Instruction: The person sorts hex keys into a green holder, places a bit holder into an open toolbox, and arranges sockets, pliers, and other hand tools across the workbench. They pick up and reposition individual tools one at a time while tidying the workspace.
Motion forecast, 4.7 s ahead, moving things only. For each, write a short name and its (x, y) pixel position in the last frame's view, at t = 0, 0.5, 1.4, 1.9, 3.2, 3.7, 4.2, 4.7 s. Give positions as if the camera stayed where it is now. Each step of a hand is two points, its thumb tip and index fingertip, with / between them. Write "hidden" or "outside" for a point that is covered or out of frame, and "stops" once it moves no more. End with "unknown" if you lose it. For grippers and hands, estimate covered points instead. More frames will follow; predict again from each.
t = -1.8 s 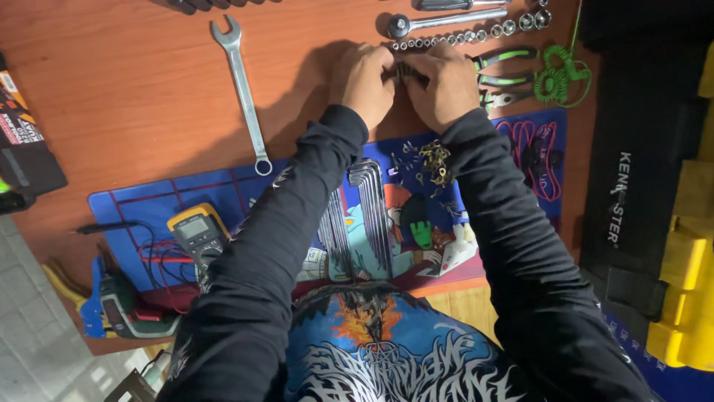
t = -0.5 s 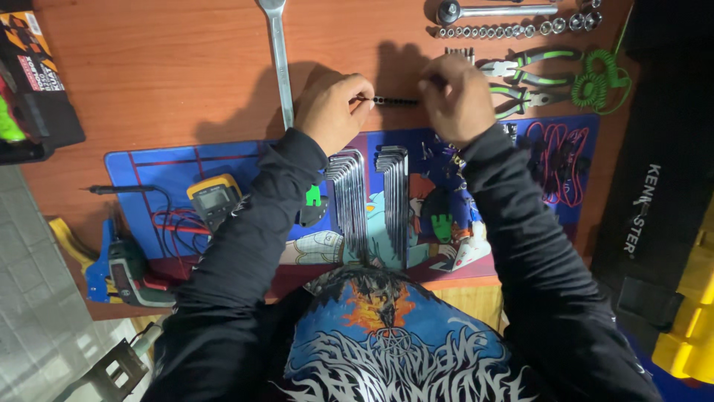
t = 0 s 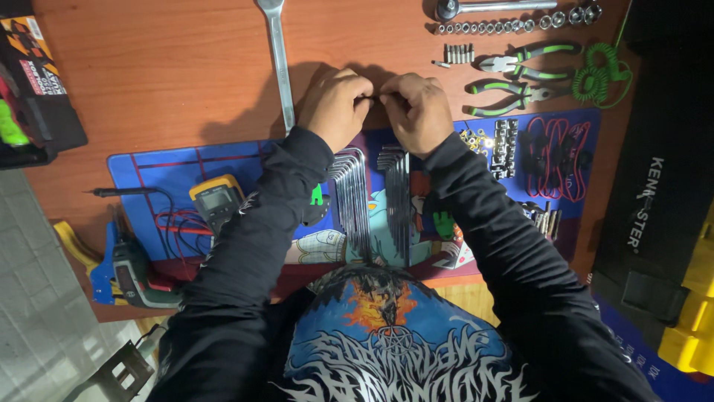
black bit holder strip: (374, 98) (368, 100) (390, 97) (383, 100) (383, 95) (394, 89) (394, 87) (384, 88)
small silver screwdriver bit: (447, 53) (447, 53) (447, 53) (447, 53) (447, 53) (430, 62) (414, 72) (398, 81)
left hand: (369, 100)/(367, 95) (367, 103)/(364, 93) (369, 98)/(364, 102) (373, 105)/(372, 94) (375, 100)/(371, 89) (383, 98)/(378, 91) (384, 90)/(378, 88) (376, 96)/(375, 82)
right hand: (385, 99)/(384, 92) (380, 106)/(378, 101) (438, 66)/(437, 59) (403, 97)/(403, 77) (398, 103)/(394, 79) (451, 43)/(455, 31) (436, 55)/(437, 42) (402, 86)/(405, 78)

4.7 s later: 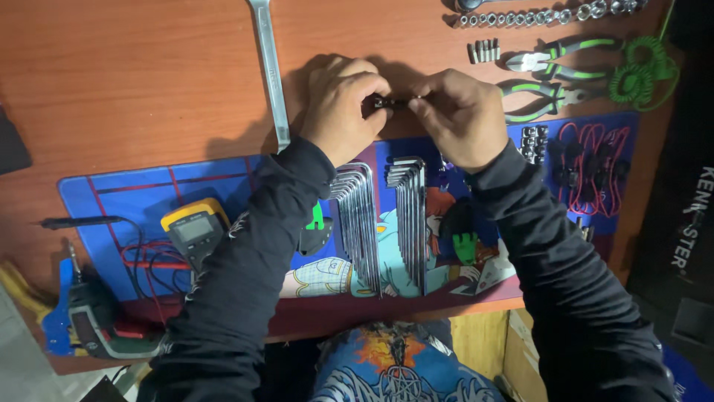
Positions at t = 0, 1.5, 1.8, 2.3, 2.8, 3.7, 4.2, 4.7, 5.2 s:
small silver screwdriver bit: (480, 51) (480, 51) (480, 51) (480, 51) (480, 51) (480, 51) (448, 75) (415, 100) (404, 106)
left hand: (385, 112)/(383, 96) (395, 104)/(390, 97) (392, 104)/(388, 102) (387, 107)/(389, 101) (386, 110)/(382, 104) (389, 113)/(383, 103) (400, 114)/(396, 98) (399, 109)/(394, 107) (397, 115)/(393, 112)
right hand: (417, 102)/(421, 92) (489, 59)/(479, 41) (474, 63)/(469, 37) (448, 80)/(450, 64) (404, 113)/(406, 104) (473, 71)/(470, 51) (477, 63)/(477, 49) (422, 102)/(421, 87) (410, 112)/(414, 104)

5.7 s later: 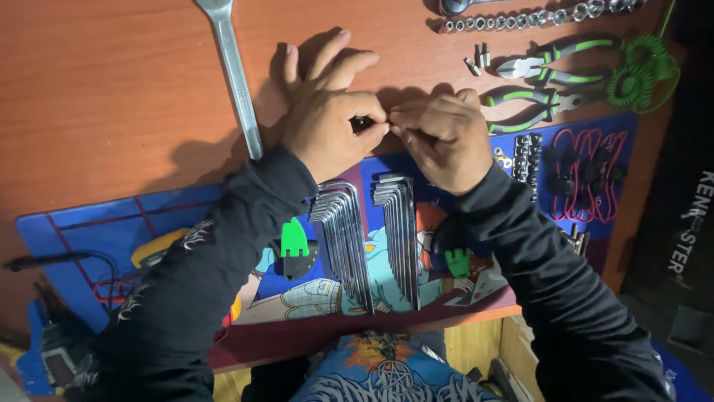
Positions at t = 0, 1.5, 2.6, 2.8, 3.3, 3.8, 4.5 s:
small silver screwdriver bit: (472, 67) hidden (401, 108) (397, 106) hidden hidden hidden
small silver screwdriver bit: (479, 57) (479, 57) (479, 57) (479, 57) (479, 57) (457, 78) (430, 105)
left hand: (383, 129)/(375, 126) (382, 129)/(377, 128) (385, 133)/(381, 121) (383, 130)/(380, 122) (385, 135)/(382, 123) (388, 131)/(382, 118) (388, 132)/(384, 113)
right hand: (398, 130)/(396, 118) (467, 83)/(475, 75) (409, 124)/(409, 118) (406, 127)/(404, 116) (446, 106)/(444, 88) (472, 74)/(476, 61) (436, 125)/(434, 88)

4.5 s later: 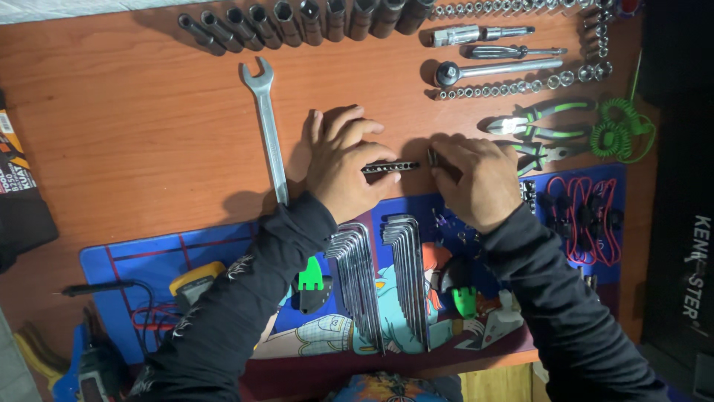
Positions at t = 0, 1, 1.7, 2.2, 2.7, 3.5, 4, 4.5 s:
black bit holder strip: (390, 168) (387, 170) (387, 170) (389, 167) (389, 169) (391, 174) (393, 176) (346, 208)
small silver screwdriver bit: hidden hidden hidden (428, 156) (411, 167) hidden hidden hidden
left hand: (395, 180)/(391, 164) (395, 178)/(392, 168) (389, 176)/(388, 168) (395, 179)/(392, 166) (393, 178)/(391, 166) (391, 179)/(389, 172) (381, 187)/(374, 177) (329, 225)/(323, 216)
right hand: (438, 173)/(435, 142) (409, 176)/(403, 169) (422, 170)/(415, 155) (429, 167)/(432, 146) (417, 168)/(417, 162) (410, 175)/(406, 169) (421, 185)/(412, 167) (374, 213)/(368, 193)

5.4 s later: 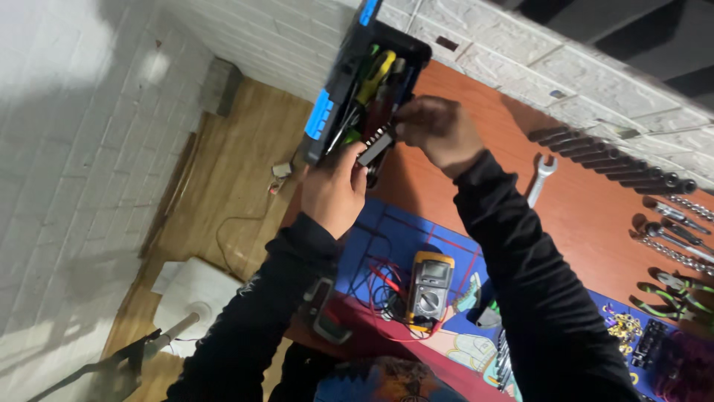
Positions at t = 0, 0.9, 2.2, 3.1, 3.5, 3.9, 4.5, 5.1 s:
green and black diagonal cutters: (681, 288) (681, 288) (681, 288) (681, 288) (697, 305) outside (587, 234) (398, 113)
left hand: (363, 171)/(362, 146) (362, 188)/(333, 153) (590, 348)/(589, 345) outside (713, 319)/(709, 312) outside (577, 277)/(582, 266) (386, 168)/(376, 157)
right hand: (402, 132)/(398, 118) (347, 115)/(342, 105) (632, 370)/(659, 357) outside outside outside (654, 279)/(675, 240) (432, 104)/(439, 83)

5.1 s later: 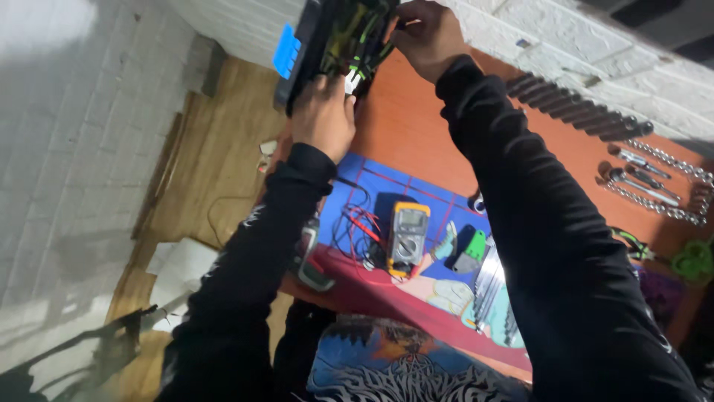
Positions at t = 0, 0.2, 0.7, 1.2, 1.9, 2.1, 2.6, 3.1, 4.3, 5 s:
green and black diagonal cutters: (366, 58) (351, 48) (343, 38) (360, 37) (360, 37) (360, 37) (360, 37) (360, 37) (360, 37) hidden
green and black combination pliers: (630, 246) (630, 246) (630, 246) (630, 246) (630, 246) (644, 260) (638, 255) (605, 243) (367, 92) (350, 97)
left hand: (352, 100)/(341, 89) (341, 92)/(333, 77) (341, 85)/(334, 63) (418, 104)/(409, 80) (659, 258)/(676, 241) (669, 280)/(690, 260) (667, 274)/(675, 264) (636, 264)/(666, 245) (347, 129)/(340, 88) (358, 135)/(348, 104)
right hand: (395, 36)/(400, 15) (372, 20)/(374, 4) (370, 24)/(366, 14) (462, 74)/(458, 52) (688, 267)/(697, 251) (695, 287)/(709, 264) (695, 280)/(700, 264) (668, 281)/(664, 264) (398, 75)/(400, 70) (362, 70)/(369, 33)

